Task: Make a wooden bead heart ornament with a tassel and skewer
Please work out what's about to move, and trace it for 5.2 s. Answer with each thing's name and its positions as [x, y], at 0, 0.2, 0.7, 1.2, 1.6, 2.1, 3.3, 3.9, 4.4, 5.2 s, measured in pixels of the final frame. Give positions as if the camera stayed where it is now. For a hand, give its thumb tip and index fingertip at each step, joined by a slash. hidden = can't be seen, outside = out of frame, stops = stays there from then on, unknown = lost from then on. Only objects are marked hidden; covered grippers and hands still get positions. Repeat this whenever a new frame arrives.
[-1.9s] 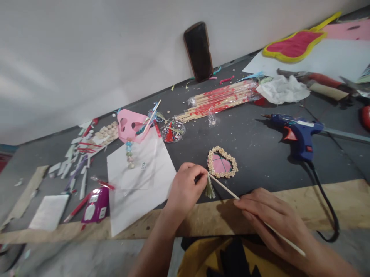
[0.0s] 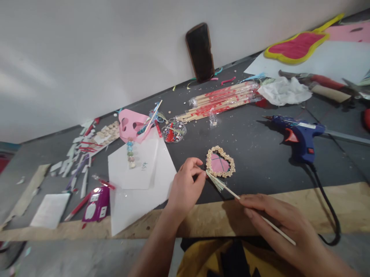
wooden bead heart: [220, 162] [220, 162] [220, 162] [220, 162] [220, 162] [220, 162] [210, 157] stops
wooden skewer: [252, 209] [252, 208] [254, 208] [260, 208] [257, 206] [290, 179] [234, 168] stops
small pink paper heart: [219, 163] [219, 163] [219, 163] [219, 163] [219, 163] [219, 163] [208, 159] stops
right hand: [253, 209]/[239, 203] [253, 209]/[240, 203] [254, 210]/[242, 203] [256, 207]/[247, 204] [254, 206]/[246, 202] [254, 170]/[248, 171] [209, 173]/[211, 174] stops

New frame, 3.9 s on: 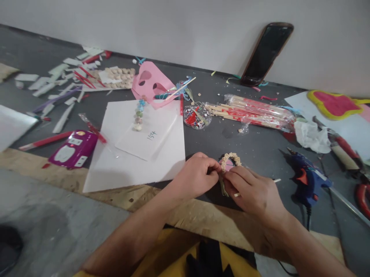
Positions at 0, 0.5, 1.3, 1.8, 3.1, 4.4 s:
pale green tassel: [223, 186] [222, 186] [223, 187] [222, 187] [218, 177] [216, 177]
left hand: [214, 172]/[222, 173] [214, 174]/[220, 172] [214, 175]/[219, 173] [213, 177]/[217, 173] [212, 174]/[218, 170] [208, 174]/[214, 169]

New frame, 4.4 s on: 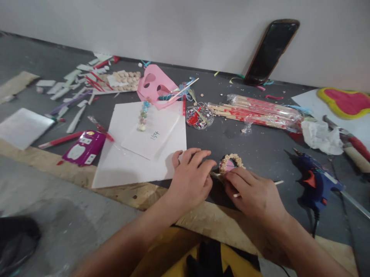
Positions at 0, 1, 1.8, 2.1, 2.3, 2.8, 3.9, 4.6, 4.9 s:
wooden bead heart: [231, 165] [232, 165] [234, 174] stops
pale green tassel: [217, 177] hidden [215, 189] [214, 187] [213, 188] [214, 189] [214, 188] [216, 190] [218, 192]
wooden skewer: [259, 189] [259, 189] [274, 196] [302, 226] [291, 243] [270, 226] [264, 217] [269, 208] [274, 206]
small pink paper heart: [230, 166] [230, 166] [233, 175] stops
left hand: [209, 174]/[216, 169] [216, 175]/[219, 177] [209, 174]/[217, 175] [206, 171]/[211, 171] [210, 173]/[214, 173] [214, 174]/[216, 177] [214, 174]/[215, 177] [217, 174]/[216, 177] [218, 177]/[216, 178]
right hand: [231, 180]/[227, 180] [230, 180]/[226, 179] [243, 184]/[238, 183] [319, 239]/[288, 215] [320, 261]/[271, 229] [280, 226]/[259, 220] [271, 220]/[258, 210] [275, 202]/[261, 200] [278, 199]/[264, 201]

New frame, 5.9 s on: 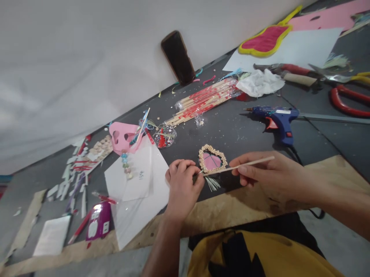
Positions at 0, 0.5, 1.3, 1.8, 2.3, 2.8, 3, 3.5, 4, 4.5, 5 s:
pale green tassel: [212, 182] [215, 181] [216, 179] [216, 178] [214, 177] [208, 176] [202, 179] [201, 182] [202, 183] [207, 182] [203, 183]
wooden skewer: [239, 167] [224, 147] [201, 149] [197, 151] [197, 152] [199, 151] [199, 151] [201, 152] [212, 145] [228, 147] [225, 149]
left hand: [199, 172]/[201, 175] [200, 173]/[202, 176] [202, 176]/[203, 176] [204, 177]/[203, 175] [202, 177]/[203, 174] [205, 178]/[205, 176] [200, 179]/[201, 180] [201, 183]/[202, 179] [201, 183]/[202, 184] [205, 185]/[205, 191] [199, 187]/[203, 177]
right hand: [235, 167]/[230, 169] [216, 143]/[222, 155] [191, 142]/[202, 151] [188, 147]/[201, 155] [189, 148]/[200, 155] [191, 148]/[203, 154] [192, 148]/[203, 154] [194, 149]/[206, 155] [203, 139]/[216, 150] [218, 152]/[223, 151] [215, 153]/[219, 153]

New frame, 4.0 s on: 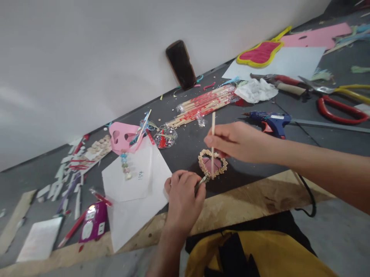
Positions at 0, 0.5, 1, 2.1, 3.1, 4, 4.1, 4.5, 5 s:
pale green tassel: [202, 182] [206, 181] [202, 183] [207, 178] [201, 182] [195, 182] [193, 182] [193, 183] [202, 181]
wooden skewer: [213, 145] [227, 148] [224, 150] [240, 167] [248, 174] [236, 178] [234, 176] [234, 172] [234, 171]
left hand: [201, 182]/[202, 183] [205, 184]/[205, 190] [199, 187]/[203, 177] [203, 182]/[205, 183] [201, 181]/[204, 181] [199, 180]/[200, 173] [198, 180]/[199, 173] [198, 182]/[199, 177] [200, 186]/[203, 183]
right hand: [205, 138]/[216, 149] [218, 153]/[222, 153] [215, 153]/[218, 154] [231, 164]/[223, 165] [234, 164]/[229, 163] [218, 180]/[214, 174] [215, 178]/[213, 174] [217, 175]/[214, 173] [219, 172]/[215, 170]

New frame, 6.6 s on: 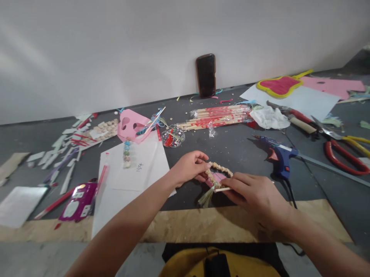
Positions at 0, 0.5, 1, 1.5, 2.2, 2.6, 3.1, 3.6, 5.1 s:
wooden bead heart: [218, 174] [211, 165] [194, 144] [195, 155] [194, 155] [192, 158] [192, 159] [191, 160] [194, 162]
pale green tassel: [206, 198] [212, 195] [206, 158] [209, 168] [217, 168] [211, 159] stops
wooden skewer: [244, 186] [242, 170] [224, 167] [226, 167] [230, 171] [229, 166] [236, 159] stops
small pink paper heart: [217, 179] [212, 171] [195, 145] [197, 154] [204, 177] [213, 174] [216, 167] stops
left hand: [211, 164]/[210, 160] [208, 155]/[207, 154] [188, 142]/[183, 140] [192, 150]/[190, 148] [193, 154]/[188, 151] [193, 154]/[193, 148] [190, 155]/[194, 143] [193, 155]/[193, 145] [198, 157]/[196, 147]
right hand: [229, 188]/[224, 186] [225, 177]/[219, 170] [201, 157]/[202, 156] [208, 158]/[203, 163] [212, 155]/[207, 160] [209, 156]/[208, 162] [214, 154]/[216, 159] [215, 154]/[221, 163] [216, 156]/[212, 161]

